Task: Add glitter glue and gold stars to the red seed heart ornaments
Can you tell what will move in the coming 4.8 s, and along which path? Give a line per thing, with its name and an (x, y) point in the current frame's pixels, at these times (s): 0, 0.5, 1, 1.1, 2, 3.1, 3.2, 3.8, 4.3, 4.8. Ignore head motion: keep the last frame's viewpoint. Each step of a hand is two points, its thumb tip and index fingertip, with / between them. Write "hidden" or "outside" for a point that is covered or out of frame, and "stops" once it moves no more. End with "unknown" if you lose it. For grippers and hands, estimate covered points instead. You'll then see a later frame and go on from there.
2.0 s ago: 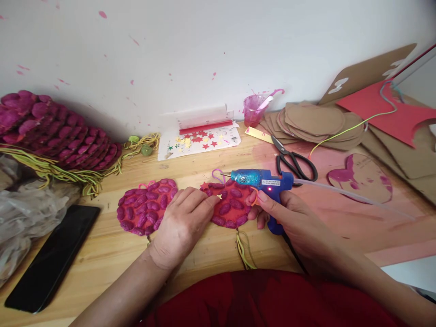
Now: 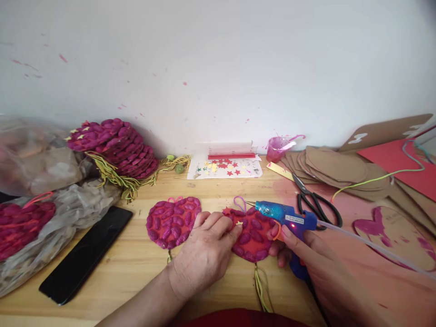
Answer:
blue hot glue gun: (289, 220) (290, 219) (290, 218) (290, 217) (290, 219) hidden hidden hidden (289, 218) (287, 232)
left hand: (231, 239)/(245, 229) (198, 178)/(201, 179) (212, 171)/(209, 174) (211, 170)/(210, 174) (202, 175)/(204, 178) (204, 177)/(203, 182) (204, 177)/(203, 182) (206, 174)/(205, 177) (214, 189)/(211, 192) (235, 298)/(251, 287)

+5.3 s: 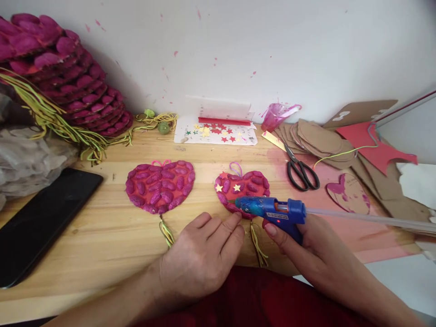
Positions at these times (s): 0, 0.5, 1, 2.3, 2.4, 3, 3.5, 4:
blue hot glue gun: (274, 209) (270, 210) (271, 209) (272, 208) (272, 207) (272, 208) (288, 184) (291, 186)
left hand: (236, 247)/(243, 231) (234, 243)/(240, 230) (234, 243)/(239, 230) (234, 242)/(240, 228) (234, 241)/(239, 229) (232, 242)/(238, 230) (224, 218)/(230, 214) (217, 210)/(223, 204)
right hand: (266, 227)/(257, 223) (262, 227)/(273, 241) (262, 225)/(268, 235) (262, 227)/(274, 238) (262, 226)/(273, 238) (264, 227)/(276, 240) (278, 188)/(269, 197) (280, 192)/(270, 203)

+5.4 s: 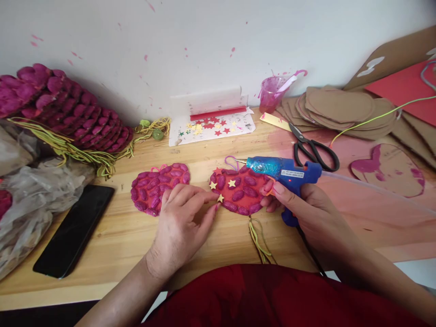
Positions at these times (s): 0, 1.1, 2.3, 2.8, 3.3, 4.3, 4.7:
left hand: (213, 203)/(218, 200) (215, 202)/(215, 200) (208, 207)/(224, 200) (201, 204)/(220, 197) (204, 206)/(224, 201) (186, 159)/(187, 165) (190, 133)/(193, 133)

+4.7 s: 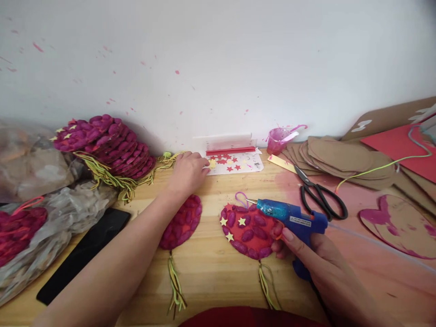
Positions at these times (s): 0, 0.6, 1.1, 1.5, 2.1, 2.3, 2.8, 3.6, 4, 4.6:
right hand: (281, 229)/(280, 249) (281, 227)/(282, 249) (281, 230)/(281, 249) (282, 230)/(274, 237) (280, 231)/(278, 250) stops

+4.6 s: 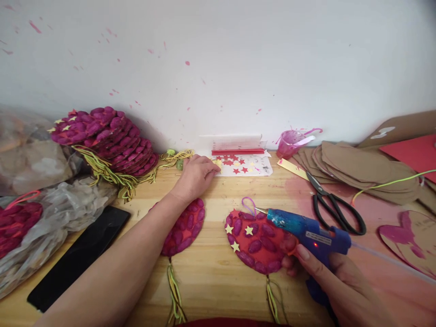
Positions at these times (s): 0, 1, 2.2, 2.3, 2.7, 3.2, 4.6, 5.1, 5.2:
blue hot glue gun: (311, 233) (311, 234) (312, 233) (310, 233) (310, 233) (322, 216) (334, 261) (301, 206) (288, 175)
small gold star: hidden hidden hidden hidden hidden (239, 174) (271, 298) (242, 246) (241, 228)
left hand: (214, 171)/(220, 173) (215, 170)/(221, 170) (222, 177)/(221, 178) (222, 177)/(221, 178) (218, 171)/(219, 173) (238, 176)/(232, 182) (279, 323)/(268, 303) (246, 257)/(241, 247) (244, 243)/(240, 235)
right hand: (293, 243)/(289, 263) (294, 245)/(289, 263) (293, 244)/(289, 262) (293, 245)/(289, 265) (294, 243)/(290, 264) (304, 224)/(295, 232) (279, 305)/(277, 267) (261, 240)/(274, 224) (253, 212)/(267, 202)

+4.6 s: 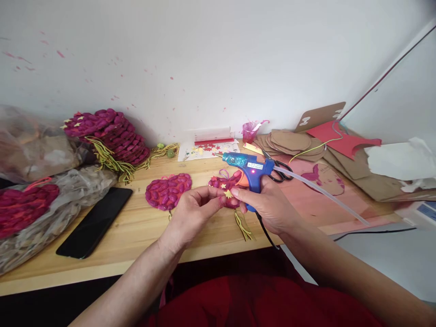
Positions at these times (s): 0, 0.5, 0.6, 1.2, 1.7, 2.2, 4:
blue hot glue gun: (251, 165) (240, 149) (235, 138) (224, 131) (246, 147) (246, 147) (256, 196)
small gold star: (228, 193) (214, 180) (213, 172) (202, 165) hidden hidden hidden
left hand: (231, 199)/(228, 199) (216, 182)/(215, 184) (215, 177)/(214, 179) (201, 167)/(201, 172) (204, 155)/(204, 158) (207, 157)/(209, 158) (232, 221)/(236, 215)
right hand: (228, 187)/(231, 181) (222, 170)/(231, 165) (220, 162)/(228, 157) (215, 150)/(220, 145) (234, 161)/(238, 161) (233, 161)/(238, 163) (251, 209)/(254, 213)

